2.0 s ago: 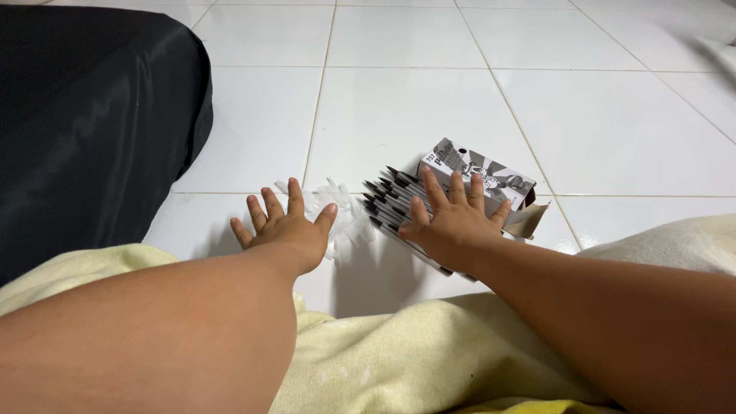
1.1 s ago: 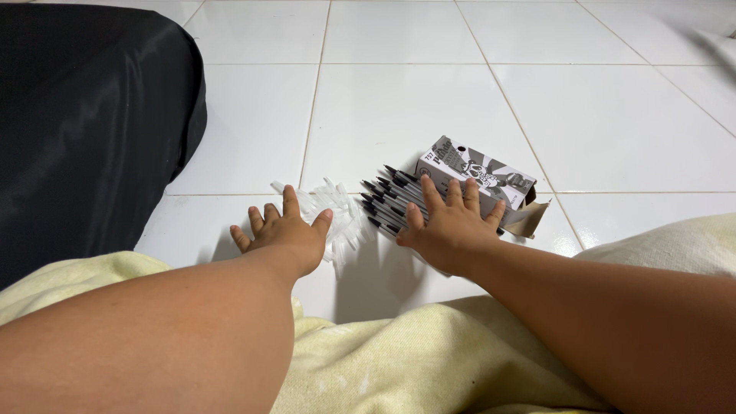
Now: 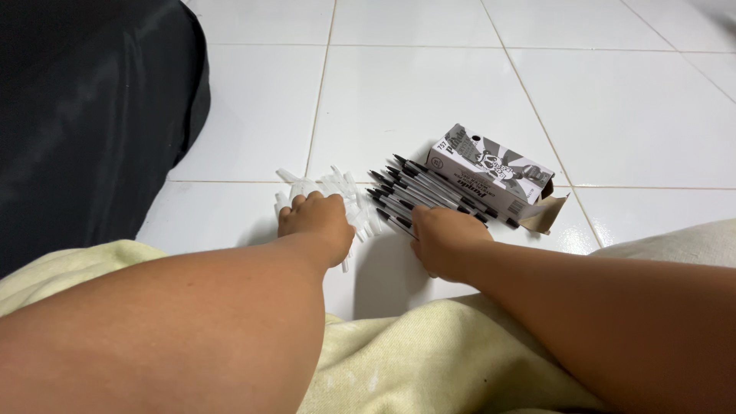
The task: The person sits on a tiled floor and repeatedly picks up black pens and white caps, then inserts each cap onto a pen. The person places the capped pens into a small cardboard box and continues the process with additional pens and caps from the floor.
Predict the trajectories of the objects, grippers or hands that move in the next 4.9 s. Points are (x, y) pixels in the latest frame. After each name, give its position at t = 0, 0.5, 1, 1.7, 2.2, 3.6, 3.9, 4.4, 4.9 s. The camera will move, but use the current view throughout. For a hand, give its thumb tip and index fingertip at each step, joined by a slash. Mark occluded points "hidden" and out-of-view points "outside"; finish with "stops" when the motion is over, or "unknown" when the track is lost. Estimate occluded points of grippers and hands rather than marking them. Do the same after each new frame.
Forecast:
panda-print cardboard pen box: (492, 173) (492, 173) (492, 173) (492, 173) (492, 173) (382, 136) (332, 158) (291, 176) (269, 185)
black pen with clear barrel: (405, 228) (407, 186) (399, 186) (401, 186) (467, 148) (449, 86) (375, 129) (351, 149) hidden
translucent white pen cap: hidden hidden (349, 169) (364, 170) (452, 117) (475, 52) (393, 105) hidden hidden
left hand: (346, 232)/(333, 221) (350, 170)/(343, 172) (340, 148)/(353, 164) (360, 155)/(352, 164) (388, 153)/(383, 165) (376, 189)/(359, 111) (329, 215)/(308, 131) (295, 229)/(277, 144) (271, 234)/(251, 155)
right hand: (416, 244)/(427, 237) (418, 220)/(417, 193) (400, 187)/(404, 195) (404, 197)/(405, 194) (464, 180)/(466, 166) (433, 108)/(471, 67) (393, 126)/(408, 99) (375, 150)/(396, 124) (344, 160)/(332, 145)

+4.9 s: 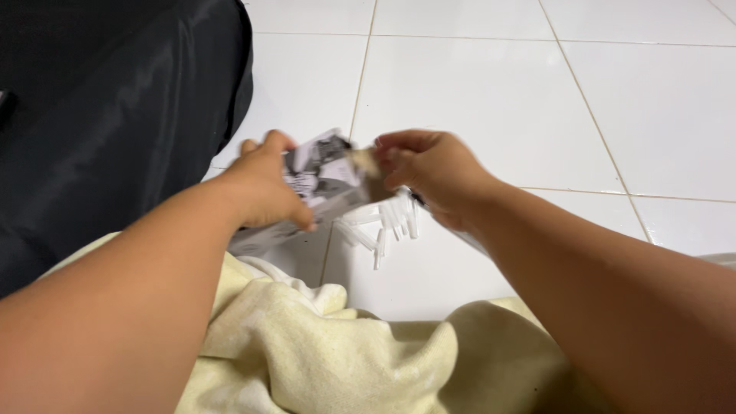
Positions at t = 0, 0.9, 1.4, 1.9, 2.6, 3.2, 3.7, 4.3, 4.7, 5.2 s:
panda-print cardboard pen box: (311, 190) (296, 187) (296, 187) (296, 187) (296, 187) (296, 187) (266, 220) (258, 219) (246, 217) (258, 219)
black pen with clear barrel: hidden (457, 215) (456, 208) (448, 167) (448, 181) (431, 214) (369, 139) (343, 159) hidden hidden
translucent white pen cap: hidden hidden hidden (381, 144) (400, 163) (421, 159) (406, 110) (376, 128) hidden hidden
left hand: (307, 233)/(289, 152) (394, 252)/(378, 235) (400, 163)/(393, 154) (369, 137)/(369, 144) (393, 149)/(392, 158) (342, 140)/(324, 141) (292, 237)/(289, 173) (284, 243)/(286, 167) (281, 233)/(281, 156) (298, 208)/(286, 139)
right hand: (382, 160)/(370, 144) (464, 230)/(469, 222) (461, 206)/(471, 201) (454, 184)/(458, 186) (448, 199)/(451, 190) (417, 200)/(418, 194) (368, 146)/(417, 96) (342, 165)/(382, 118) (295, 197)/(298, 186) (415, 194)/(415, 197)

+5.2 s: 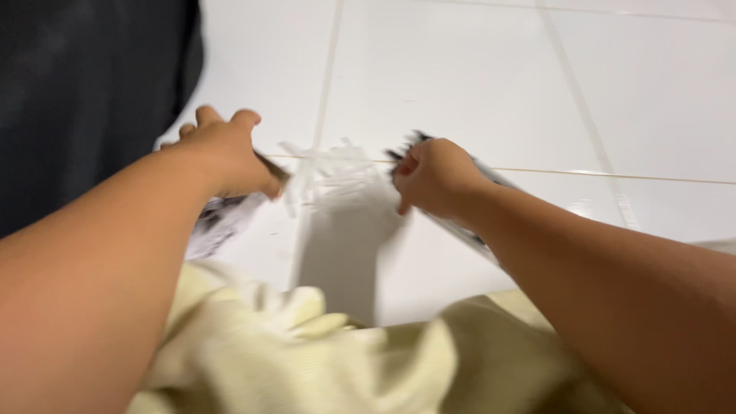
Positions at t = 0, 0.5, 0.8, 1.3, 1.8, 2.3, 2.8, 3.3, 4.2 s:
panda-print cardboard pen box: (224, 216) (217, 200) (217, 200) (217, 200) (217, 200) (217, 200) (217, 200) (217, 200) (228, 213)
black pen with clear barrel: hidden hidden (442, 227) (438, 204) (437, 205) (425, 195) (430, 196) (438, 199) (402, 188)
translucent white pen cap: hidden hidden hidden hidden hidden (368, 163) (371, 165) (393, 175) (430, 141)
left hand: (271, 202)/(255, 123) (410, 218)/(399, 184) (370, 188)/(366, 186) (370, 205)/(340, 189) (365, 188)/(363, 190) (364, 150)/(363, 158) (374, 153)/(367, 160) (393, 160)/(387, 169) (253, 227)/(209, 156)
right hand: (399, 185)/(398, 187) (467, 257)/(468, 226) (462, 260)/(469, 235) (439, 240)/(436, 206) (430, 222)/(438, 213) (422, 213)/(424, 219) (429, 218)/(431, 213) (431, 214)/(437, 205) (405, 175)/(444, 119)

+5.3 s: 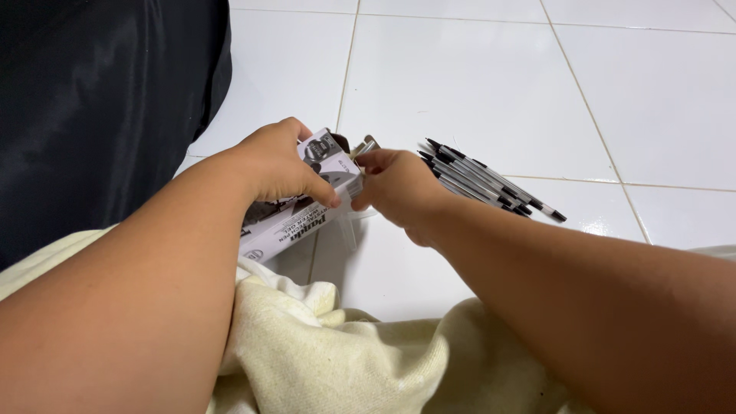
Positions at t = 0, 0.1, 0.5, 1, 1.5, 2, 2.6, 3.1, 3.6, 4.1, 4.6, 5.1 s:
panda-print cardboard pen box: (297, 207) (297, 208) (298, 202) (290, 201) (269, 216) (270, 170) (270, 170) (270, 170) (270, 170) (270, 170) (293, 194) (324, 177)
black pen with clear barrel: hidden hidden hidden hidden hidden (447, 221) (429, 177) (429, 180) (430, 177) (428, 186) (444, 165) (439, 137)
translucent white pen cap: hidden hidden hidden hidden hidden hidden hidden (368, 137) (384, 153) (388, 165) (408, 146) (382, 141)
left hand: (332, 209)/(309, 146) (332, 210)/(312, 143) (330, 216)/(322, 146) (304, 203)/(279, 133) (296, 203)/(256, 148) (366, 201)/(364, 198) (374, 162)/(375, 158) (362, 129)/(358, 132) (382, 143)/(374, 151) (384, 154)/(385, 158) (287, 234)/(247, 180) (316, 210)/(287, 141)
right hand: (355, 204)/(352, 167) (353, 216)/(352, 173) (354, 209)/(358, 164) (361, 210)/(366, 168) (458, 262)/(468, 237) (460, 258)/(474, 254) (422, 219)/(427, 204) (427, 201)/(427, 202) (427, 195)/(432, 193) (429, 191)/(430, 198) (437, 187)/(434, 160) (447, 160)/(443, 130)

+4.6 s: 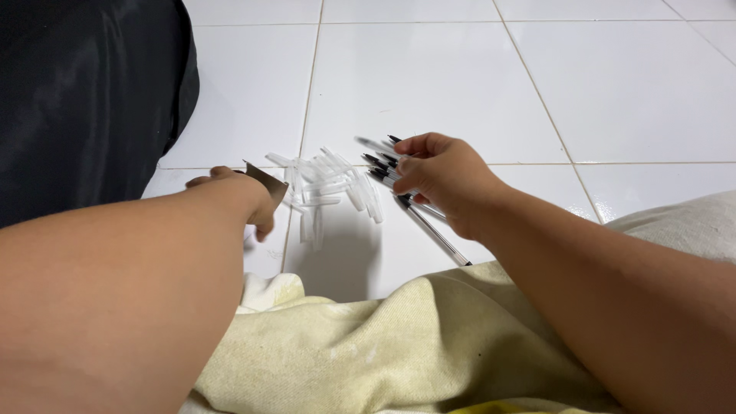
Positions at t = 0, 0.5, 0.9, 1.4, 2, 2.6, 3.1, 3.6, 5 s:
panda-print cardboard pen box: (260, 195) (286, 175) (345, 171) (381, 177) (335, 174) (251, 211) (219, 191) stops
black pen with clear barrel: (403, 159) (395, 132) (406, 140) (427, 146) hidden hidden hidden hidden hidden
translucent white pen cap: (367, 143) (341, 139) hidden hidden hidden hidden hidden hidden hidden
left hand: (258, 236)/(216, 185) (283, 210)/(253, 144) (347, 200)/(339, 122) (388, 215)/(388, 126) (341, 207)/(334, 131) (251, 241)/(210, 192) (338, 199)/(336, 193) (335, 229)/(335, 231) (358, 154)/(358, 155)
right hand: (397, 180)/(393, 154) (403, 153)/(399, 125) (410, 151)/(422, 129) (428, 161)/(442, 140) (407, 150)/(401, 156) (395, 175)/(399, 165) (433, 251)/(442, 229) (429, 248)/(439, 223) (392, 184)/(395, 179)

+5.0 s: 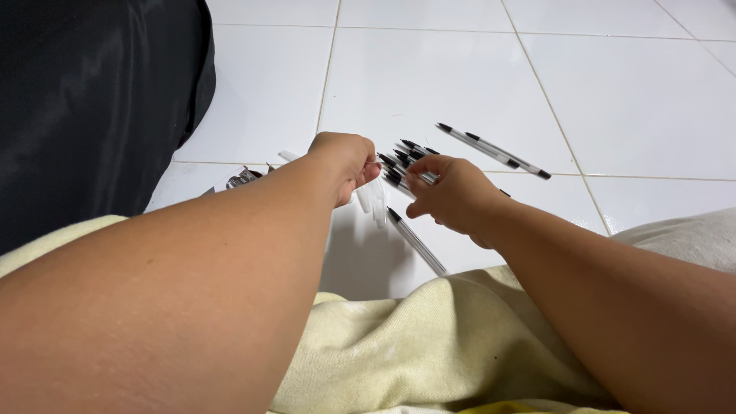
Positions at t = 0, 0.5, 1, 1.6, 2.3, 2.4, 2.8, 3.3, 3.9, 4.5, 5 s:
panda-print cardboard pen box: (239, 181) (239, 181) (239, 181) (239, 181) (239, 181) (239, 181) (239, 181) (239, 181) (239, 181) (249, 198) (252, 184)
black pen with clear barrel: (414, 176) (416, 178) (418, 186) (409, 175) (417, 190) (416, 192) (408, 186) (403, 193) (406, 169) (366, 183) (361, 129)
translucent white pen cap: (374, 163) (369, 165) (370, 174) (391, 167) (383, 170) (380, 167) (374, 151) (367, 152) (375, 151) (382, 141) (389, 100)
black pen with clear barrel: (476, 145) (476, 145) (476, 145) (476, 145) (501, 111) (486, 122) (459, 148) (461, 153) hidden hidden hidden
black pen with clear barrel: (508, 155) (508, 155) (508, 155) (508, 155) (516, 105) (494, 111) (472, 148) (471, 152) (481, 163) stops
left hand: (371, 154)/(371, 156) (367, 156)/(369, 163) (373, 164)/(370, 176) (395, 154)/(377, 152) (385, 159)/(369, 157) (383, 158)/(370, 154) (383, 149)/(366, 142) (376, 154)/(360, 145) (376, 149)/(358, 144) (266, 225)/(255, 139) (280, 219)/(282, 147)
right hand: (405, 185)/(406, 180) (408, 189)/(411, 185) (409, 194)/(411, 187) (418, 201)/(418, 187) (500, 142)/(500, 130) (486, 147)/(485, 139) (459, 171)/(461, 150) (461, 176)/(468, 151) (403, 176)/(397, 184) (375, 190)/(411, 128) (339, 151)/(401, 95)

